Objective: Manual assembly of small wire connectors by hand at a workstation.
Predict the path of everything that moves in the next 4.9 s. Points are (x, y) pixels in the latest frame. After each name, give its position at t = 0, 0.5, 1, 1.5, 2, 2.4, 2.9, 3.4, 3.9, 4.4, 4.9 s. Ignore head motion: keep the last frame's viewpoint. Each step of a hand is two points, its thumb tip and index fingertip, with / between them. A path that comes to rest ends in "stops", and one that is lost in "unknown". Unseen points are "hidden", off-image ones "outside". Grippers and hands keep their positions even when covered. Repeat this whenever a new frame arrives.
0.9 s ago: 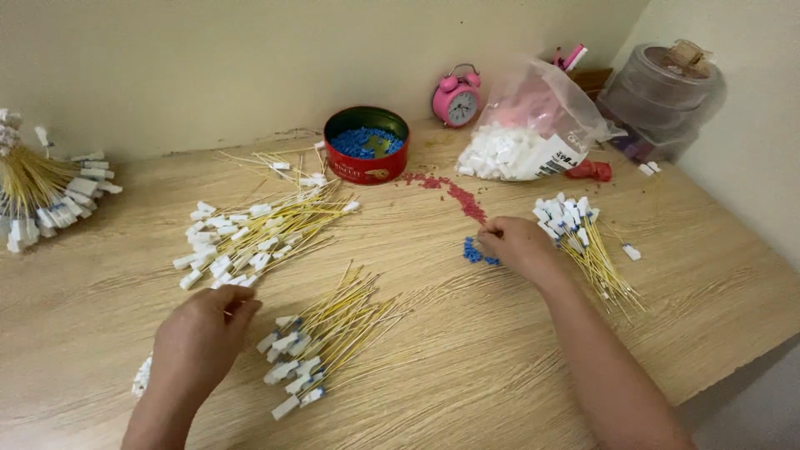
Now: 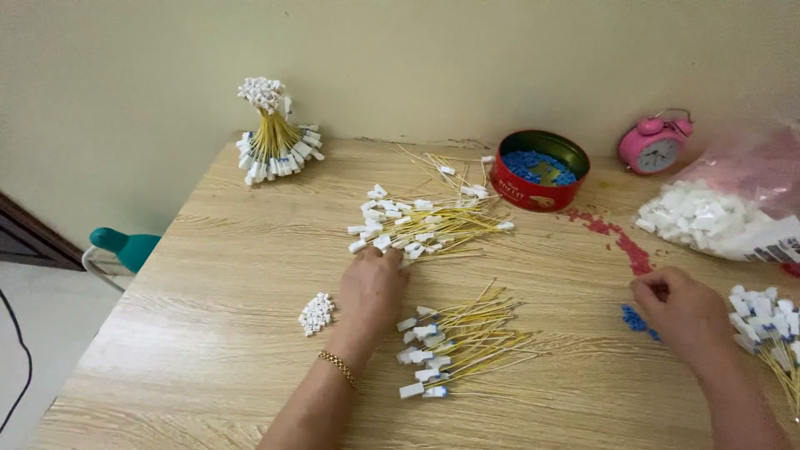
yellow wire with white connector: hidden hidden (422, 249) (444, 249) (441, 254) (438, 254) (458, 252) (448, 253) (441, 246) hidden hidden
small blue plastic clip: hidden (499, 248) (450, 251) (453, 255) hidden hidden hidden hidden (438, 252) hidden hidden
left hand: (406, 274)/(398, 259) (394, 267)/(402, 258) (418, 254)/(421, 252) (440, 263)/(452, 254) (437, 262)/(447, 259) (439, 264)/(447, 254) (449, 262)/(454, 261) (443, 263)/(449, 257) (432, 258)/(435, 249) (448, 293)/(434, 298) (397, 271)/(395, 256)
right hand: (633, 288)/(647, 285) (507, 251)/(498, 240) (463, 258)/(456, 249) (459, 259)/(456, 250) (450, 256)/(446, 250) (446, 256)/(439, 251) (475, 251)/(469, 243) (459, 262)/(453, 248) (506, 261)/(502, 244) (651, 306)/(658, 309) (616, 303)/(623, 303)

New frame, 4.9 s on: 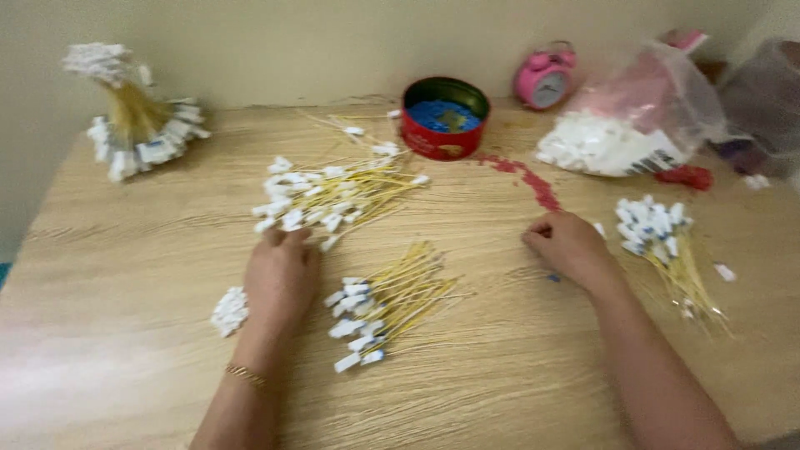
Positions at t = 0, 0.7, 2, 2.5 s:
small blue plastic clip: hidden (378, 218) (351, 228) (344, 224)
left hand: (310, 249)/(306, 233) (344, 240)/(336, 236) (352, 235)/(356, 220) (340, 235)/(344, 222)
right hand: (524, 239)/(530, 238) (386, 214)/(375, 213) (353, 225)/(345, 217) (371, 228)/(351, 208)

